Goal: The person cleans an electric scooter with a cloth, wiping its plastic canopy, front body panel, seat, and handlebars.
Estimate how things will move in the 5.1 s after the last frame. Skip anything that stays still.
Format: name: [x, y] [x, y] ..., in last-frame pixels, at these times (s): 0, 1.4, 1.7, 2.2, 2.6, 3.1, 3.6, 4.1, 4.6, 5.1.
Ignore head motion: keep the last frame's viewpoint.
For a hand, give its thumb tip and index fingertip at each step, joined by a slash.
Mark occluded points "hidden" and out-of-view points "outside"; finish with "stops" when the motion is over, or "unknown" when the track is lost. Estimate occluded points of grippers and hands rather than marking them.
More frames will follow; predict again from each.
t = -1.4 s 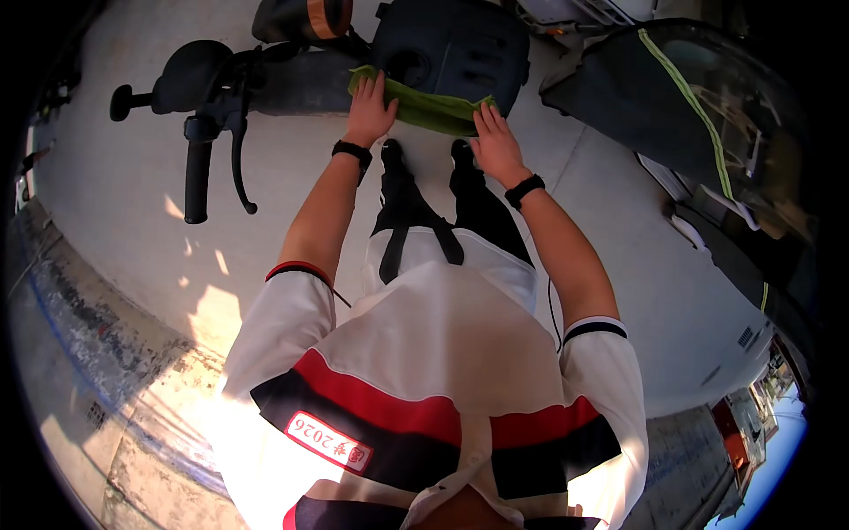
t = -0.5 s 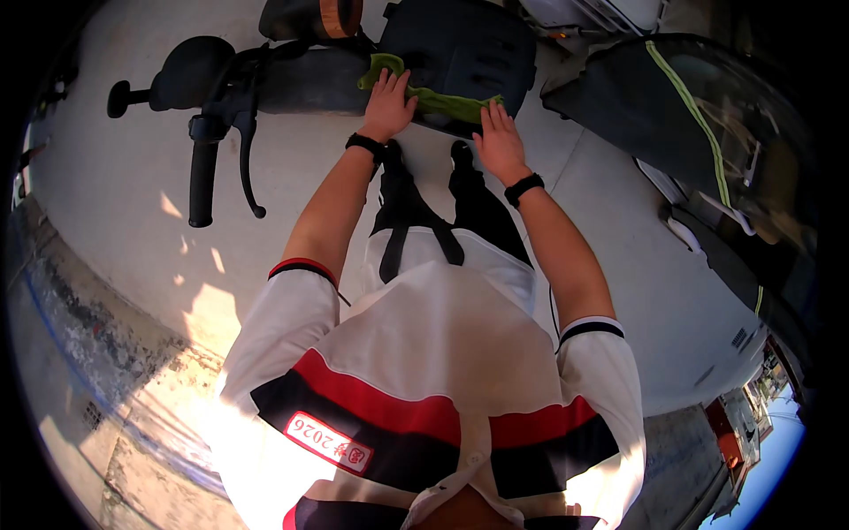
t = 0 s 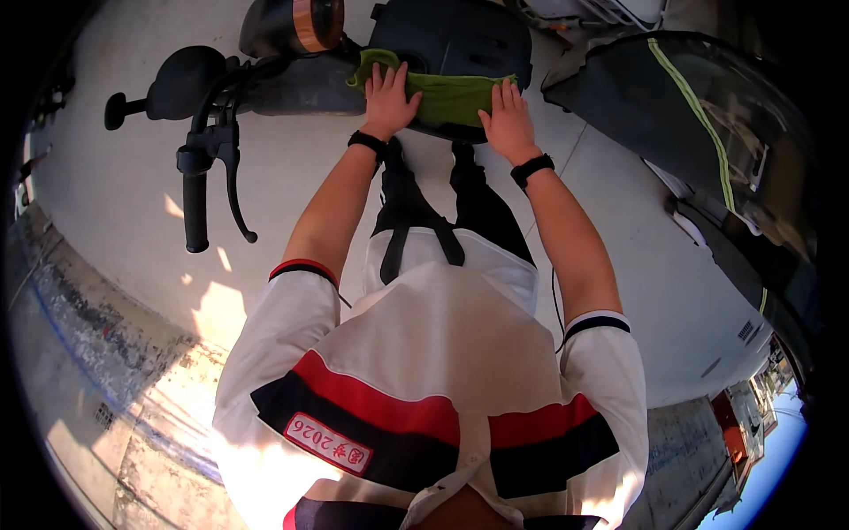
green cleaning cloth: [439, 95] [464, 86] [456, 101] [500, 119] [525, 140] [364, 201] [251, 287] [236, 229] [229, 211] [227, 216]
left hand: [418, 94]/[404, 62] [455, 112]/[463, 81] [443, 134]/[452, 102] [496, 152]/[514, 125] [478, 152]/[489, 137] [308, 246]/[297, 241] [191, 295]/[180, 301] [191, 238]/[158, 234] [202, 211]/[175, 200] [202, 215]/[173, 204]
right hand: [481, 113]/[497, 86] [484, 90]/[497, 62] [497, 101]/[490, 83] [540, 134]/[538, 123] [566, 142]/[572, 128] [441, 154]/[438, 142] [316, 257]/[334, 238] [317, 164]/[322, 145] [215, 163]/[203, 146] [237, 175]/[214, 170]

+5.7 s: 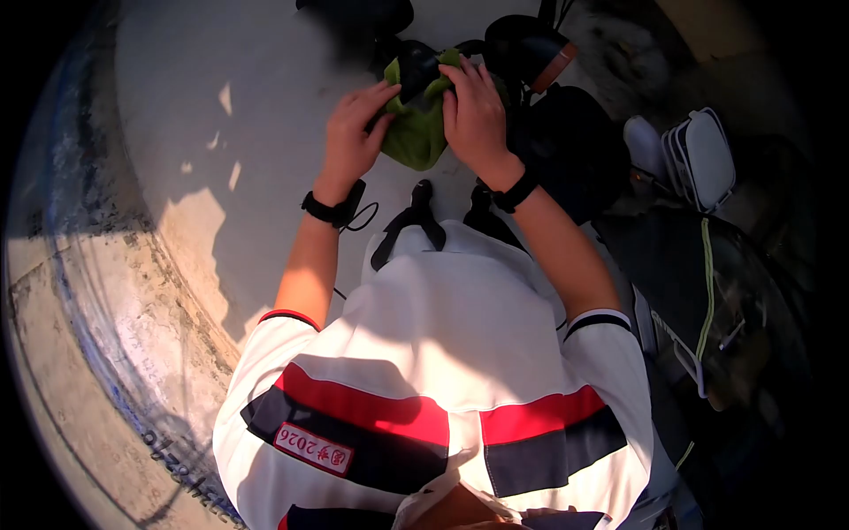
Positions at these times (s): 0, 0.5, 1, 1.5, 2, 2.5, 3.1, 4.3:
green cleaning cloth: [418, 126] [427, 131] [449, 111] [445, 106] [430, 119] [447, 112] [442, 109] [434, 115]
left hand: [386, 114]/[396, 87] [393, 113]/[402, 88] [387, 132]/[379, 119] [399, 124]/[397, 97] [395, 117]/[399, 92] stops
right hand: [446, 91]/[446, 67] [483, 112]/[481, 94] [544, 74]/[549, 66] [500, 50]/[495, 33] [454, 64]/[436, 45] [528, 80]/[531, 63] [494, 49]/[504, 51] [472, 47]/[470, 37]

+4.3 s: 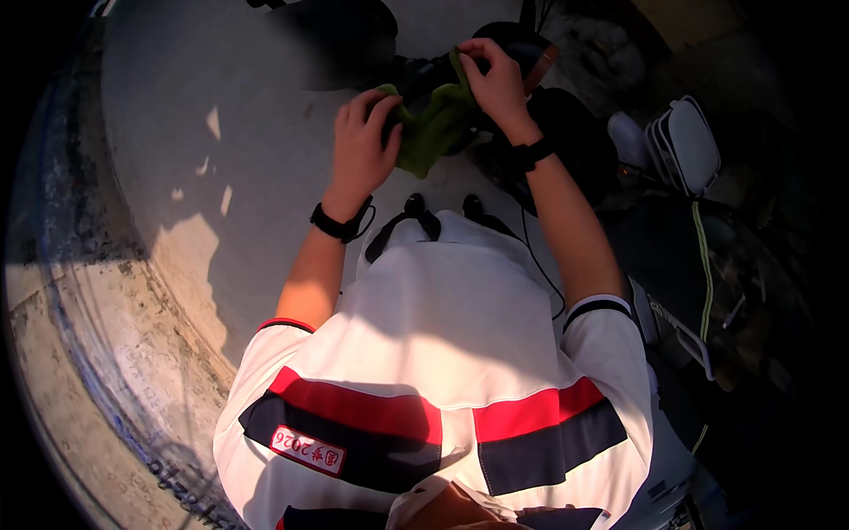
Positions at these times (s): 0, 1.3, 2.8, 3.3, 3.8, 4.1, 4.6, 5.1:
green cleaning cloth: [431, 122] [439, 118] [467, 130] [466, 119] [457, 127] [458, 126] [451, 122] [413, 124]
left hand: [395, 126]/[398, 99] [393, 128]/[397, 95] [420, 174]/[416, 161] [424, 170]/[427, 158] [413, 157]/[415, 145] [419, 156]/[421, 144] [394, 161]/[386, 152] [329, 126]/[322, 118]
right hand: [463, 54]/[461, 45] [516, 68]/[516, 64] [516, 94]/[521, 83] [490, 81]/[501, 62] [486, 80]/[483, 67] [488, 82]/[489, 65] [520, 73]/[522, 64] [499, 82]/[505, 74]

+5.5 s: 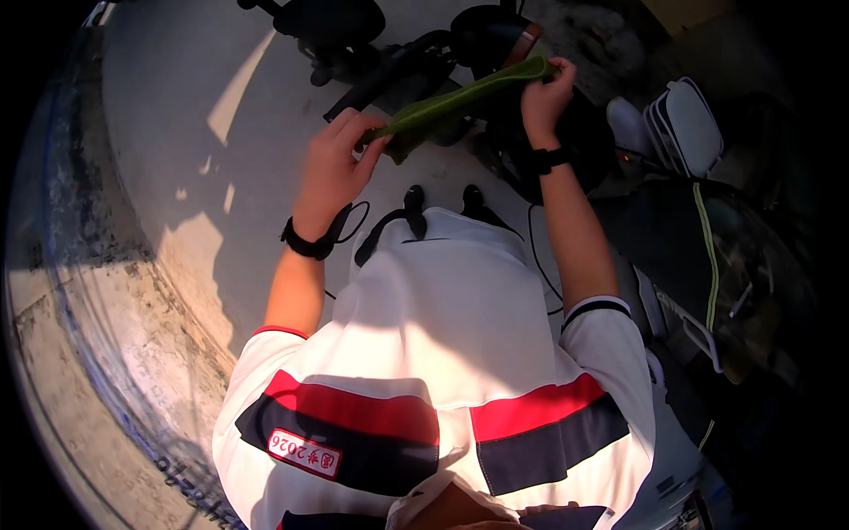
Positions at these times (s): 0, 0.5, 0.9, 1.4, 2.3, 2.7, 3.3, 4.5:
green cleaning cloth: [454, 106] [432, 105] [430, 107] [442, 104] [429, 113] [417, 125] [418, 115] [405, 94]
left hand: [384, 137]/[380, 127] [394, 144]/[391, 135] [398, 144]/[397, 134] [393, 150]/[389, 142] [403, 157]/[398, 147] [400, 155]/[396, 147] [391, 162]/[384, 153] [328, 95]/[323, 91]
right hand: [533, 62]/[547, 60] [471, 69]/[482, 49] [462, 63]/[462, 48] [486, 74]/[493, 61] [460, 93]/[464, 68] [441, 106]/[435, 83] [457, 85]/[464, 64] [481, 42]/[483, 31]

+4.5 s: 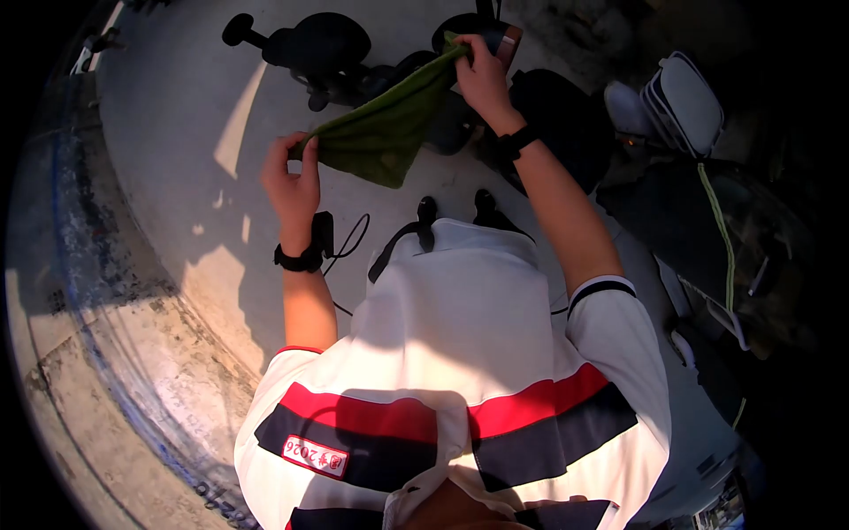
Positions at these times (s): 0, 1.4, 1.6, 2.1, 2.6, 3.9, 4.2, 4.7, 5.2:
green cleaning cloth: [386, 125] [366, 126] [371, 124] [379, 113] [365, 139] [349, 116] [329, 134] [334, 136] [370, 140]
left hand: [310, 141]/[305, 137] [294, 109]/[294, 103] [327, 119]/[325, 99] [358, 120]/[362, 70] [340, 123]/[360, 96] [363, 72]/[377, 62] [366, 83]/[383, 79] [371, 58]/[381, 51] [404, 106]/[431, 87]
right hand: [456, 56]/[456, 43] [455, 102]/[462, 92] [425, 91]/[432, 73] [406, 105]/[409, 80] [401, 181]/[405, 167] [343, 152]/[353, 143] [314, 176]/[320, 170] [316, 174]/[319, 170] [327, 143]/[341, 138]

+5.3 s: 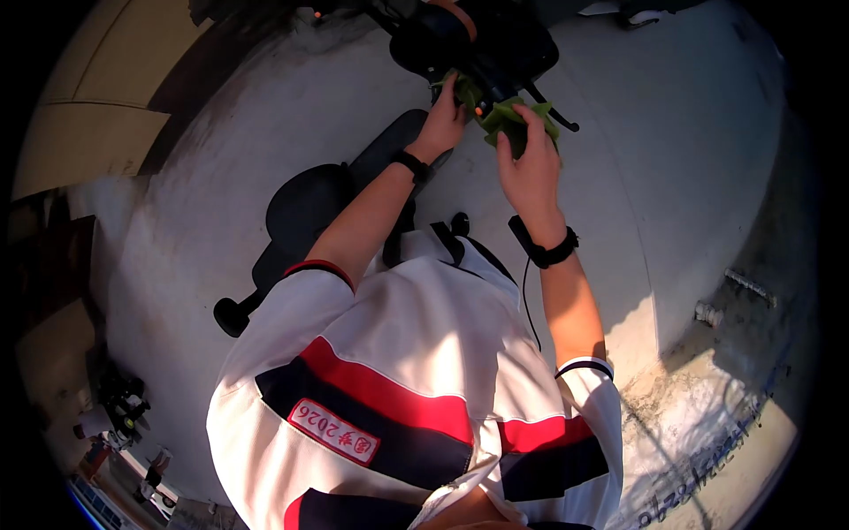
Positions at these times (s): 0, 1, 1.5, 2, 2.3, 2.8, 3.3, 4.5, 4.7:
green cleaning cloth: [497, 118] [499, 125] [503, 128] [506, 125] [507, 125] [515, 124] [514, 122] [513, 118] [520, 120]
left hand: [463, 105]/[453, 72] [470, 94]/[461, 61] [478, 122]/[468, 89] [477, 90]/[465, 54] [475, 90]/[479, 55] [485, 97]/[473, 72] [485, 81]/[483, 50] [486, 78]/[506, 52] [494, 99]/[516, 73]
right hand: [506, 135]/[519, 107] [509, 135]/[512, 112] [514, 137]/[516, 114] [519, 137]/[520, 115] [520, 135]/[521, 114] [525, 132]/[525, 112] [529, 133]/[529, 112] [535, 139]/[532, 118] [549, 135]/[550, 114]

